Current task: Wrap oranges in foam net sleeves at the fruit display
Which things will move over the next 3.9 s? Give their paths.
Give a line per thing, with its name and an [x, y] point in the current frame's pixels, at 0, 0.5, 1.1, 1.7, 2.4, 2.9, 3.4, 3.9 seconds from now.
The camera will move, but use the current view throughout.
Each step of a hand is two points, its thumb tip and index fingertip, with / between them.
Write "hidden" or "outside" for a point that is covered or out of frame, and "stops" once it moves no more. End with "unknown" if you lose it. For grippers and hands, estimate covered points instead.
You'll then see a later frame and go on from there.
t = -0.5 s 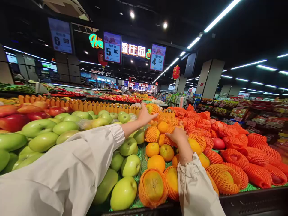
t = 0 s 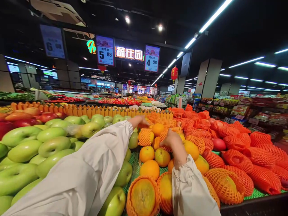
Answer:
orange in foam net with sticker: [170, 136] [180, 119] [165, 132] hidden hidden hidden hidden hidden
orange: [158, 129] [158, 129] [158, 114] [144, 149] [137, 158] [134, 161] [137, 159] [138, 158]
orange foam net sleeve: hidden hidden hidden hidden [153, 139] [149, 131] [150, 132] [153, 129]
left hand: [149, 128]/[145, 118] [165, 128]/[164, 127] [162, 123]/[159, 110] [149, 162]/[152, 139] [153, 151]/[150, 136] [145, 141]/[144, 142] [148, 142]/[147, 141] [153, 150]/[141, 144]
right hand: [162, 148]/[169, 133] [173, 122]/[189, 110] [168, 141]/[173, 128] [153, 120]/[151, 124] [149, 134]/[150, 128] [154, 124]/[154, 119] [155, 127]/[153, 125] [149, 128]/[149, 124]

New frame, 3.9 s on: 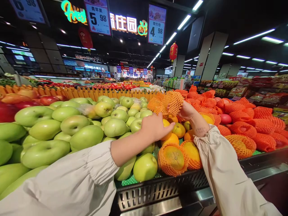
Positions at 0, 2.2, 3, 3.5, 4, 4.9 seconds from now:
orange: [165, 128] [167, 111] [165, 113] [163, 103] [164, 106] [163, 108]
orange foam net sleeve: [173, 103] [184, 108] [171, 111] [171, 100] [168, 104] [166, 105]
left hand: [174, 123]/[159, 120] [172, 123]/[172, 105] [164, 123]/[166, 106] [167, 110]/[163, 108] [158, 107]/[158, 108] [163, 104]/[159, 107]
right hand: [171, 102]/[166, 100] [186, 104]/[169, 97] [168, 116]/[164, 106] [163, 112]/[167, 98] unknown

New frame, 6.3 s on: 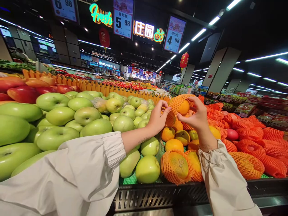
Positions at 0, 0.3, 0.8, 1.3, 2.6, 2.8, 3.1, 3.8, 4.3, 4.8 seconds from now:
orange: [181, 107] [180, 107] [176, 110] [169, 101] [173, 105] [176, 106] [177, 109] [169, 104] [172, 107] [178, 107]
orange foam net sleeve: [177, 107] [179, 107] [179, 110] [170, 101] [174, 110] [177, 111] [177, 113] [170, 107] [172, 108] [181, 109]
left hand: [170, 107]/[167, 108] [175, 111]/[172, 110] [182, 121]/[173, 101] [172, 104]/[162, 103] [179, 117]/[164, 102] [180, 120]/[168, 103] [182, 121]/[169, 104] [177, 114]/[161, 101] [179, 117]/[165, 100] [177, 115]/[175, 102]
right hand: [178, 114]/[184, 101] [180, 108]/[186, 101] [183, 106]/[181, 102] [188, 103]/[188, 102] [179, 113]/[176, 113] [183, 106]/[176, 107] [178, 111]/[176, 107] [178, 111]/[179, 114] [184, 108]/[180, 105] [180, 107]/[177, 105]

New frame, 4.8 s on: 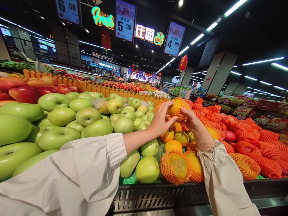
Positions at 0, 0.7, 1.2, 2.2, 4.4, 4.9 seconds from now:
orange: [177, 109] [192, 106] [190, 106] [196, 104] [176, 144] [176, 144]
orange foam net sleeve: [180, 110] [191, 108] [189, 108] [194, 106] [176, 145] [176, 145]
orange: [173, 148] [174, 147] [175, 148] [182, 133] [168, 108] [169, 108]
left hand: [177, 117]/[175, 104] [164, 145]/[183, 147] [167, 151]/[183, 145] [172, 134]/[190, 133] [168, 114]/[165, 100] [168, 114]/[166, 100]
right hand: [179, 108]/[177, 107] [194, 104]/[195, 103] [193, 104]/[191, 104] [202, 100]/[197, 100] [153, 167]/[166, 180] [183, 112]/[185, 110]

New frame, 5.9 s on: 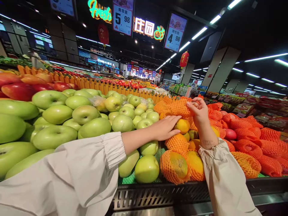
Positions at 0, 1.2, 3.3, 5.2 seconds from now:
orange foam net sleeve: [180, 108] [184, 112] [185, 111] [184, 116]
left hand: [180, 131]/[181, 117] [174, 116]/[176, 105] [174, 110]/[172, 114] [177, 115]/[169, 104]
right hand: [186, 104]/[193, 101] [190, 110]/[183, 104] unknown

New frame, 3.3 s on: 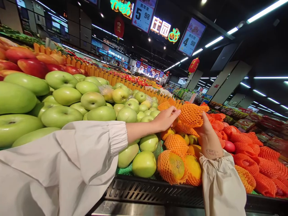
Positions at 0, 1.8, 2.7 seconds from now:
orange foam net sleeve: [191, 115] [188, 120] [188, 121]
left hand: [180, 112]/[177, 116] [182, 118]/[175, 105] [177, 119]/[176, 107]

